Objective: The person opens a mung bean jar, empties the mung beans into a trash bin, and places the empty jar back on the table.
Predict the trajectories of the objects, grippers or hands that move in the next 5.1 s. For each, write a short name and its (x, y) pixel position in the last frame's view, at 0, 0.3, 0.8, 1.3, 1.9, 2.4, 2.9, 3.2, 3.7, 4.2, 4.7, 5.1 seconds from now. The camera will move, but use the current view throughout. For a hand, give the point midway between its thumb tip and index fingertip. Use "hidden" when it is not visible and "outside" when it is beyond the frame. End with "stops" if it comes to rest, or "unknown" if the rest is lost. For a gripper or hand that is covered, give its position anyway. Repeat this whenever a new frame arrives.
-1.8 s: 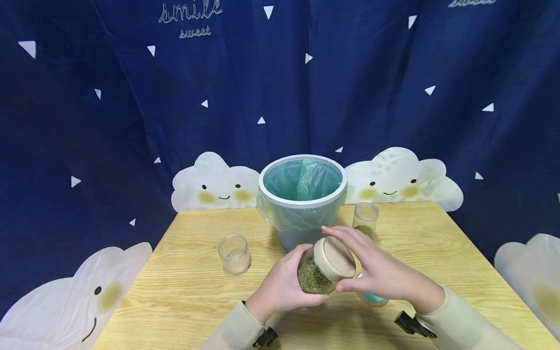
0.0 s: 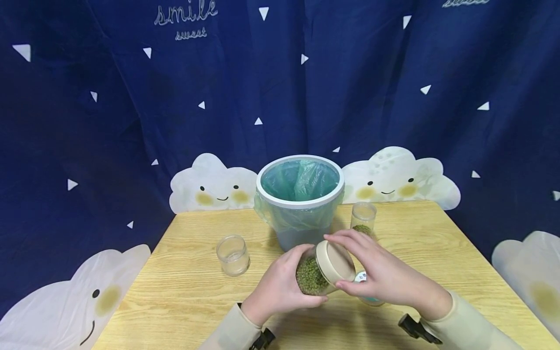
right hand: (332, 260) (334, 262) (337, 266) (339, 270) (334, 273) (334, 265) (337, 269) (340, 273) (339, 274) (337, 262) (335, 264) (341, 268)

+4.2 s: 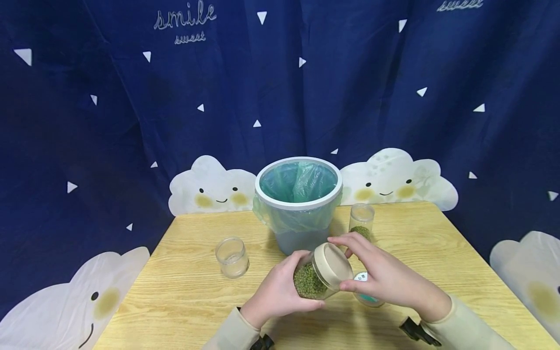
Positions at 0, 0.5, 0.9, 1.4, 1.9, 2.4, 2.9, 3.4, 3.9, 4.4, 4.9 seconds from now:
beige jar lid: (333, 265) (333, 265) (334, 266) (335, 267) (336, 267) (337, 268) (339, 270) (346, 262) (366, 254) (392, 258) (402, 275)
right hand: (335, 262) (333, 264) (339, 268) (341, 270) (337, 267) (334, 263) (336, 267) (344, 260) (363, 252) (385, 254) (395, 273)

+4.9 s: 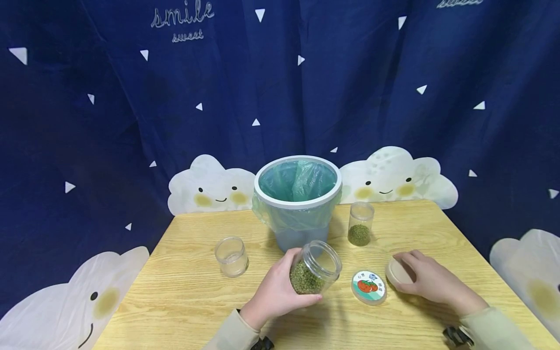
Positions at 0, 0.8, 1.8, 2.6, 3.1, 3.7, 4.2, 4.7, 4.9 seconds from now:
large clear plastic jar: (315, 268) (314, 270) (306, 261) (304, 252) (303, 250) (304, 252) stops
left hand: (318, 273) (316, 274) (310, 265) (307, 256) (307, 254) (308, 257) stops
right hand: (395, 272) (398, 279) (394, 255) (382, 219) (368, 205) (347, 192) (335, 195) stops

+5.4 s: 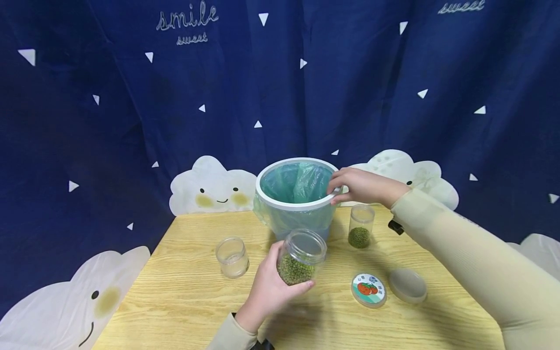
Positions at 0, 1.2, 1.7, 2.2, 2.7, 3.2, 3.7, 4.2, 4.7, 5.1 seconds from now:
large clear plastic jar: (301, 258) (268, 215) (256, 198) (247, 186) (247, 183) stops
left hand: (306, 262) (274, 220) (261, 202) (251, 190) (250, 188) (250, 188) (250, 188) (249, 186) stops

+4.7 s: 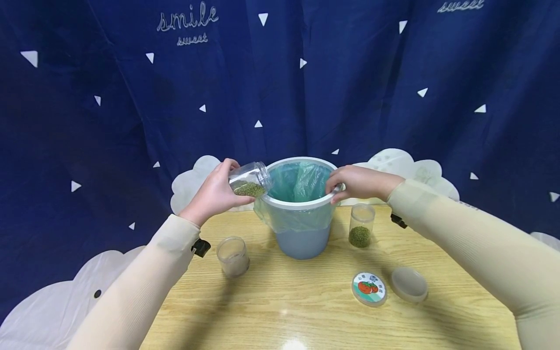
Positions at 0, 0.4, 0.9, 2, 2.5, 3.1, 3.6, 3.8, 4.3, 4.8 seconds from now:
left hand: (249, 185) (250, 182) (251, 179) stops

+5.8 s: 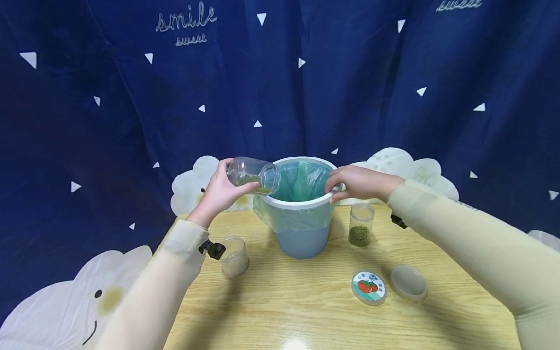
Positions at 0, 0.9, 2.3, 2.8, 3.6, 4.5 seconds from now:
large clear plastic jar: (254, 175) (262, 172) (279, 175) (283, 176) (282, 175) (274, 167)
left hand: (248, 172) (256, 166) (286, 166) (290, 167) (286, 164) (265, 157)

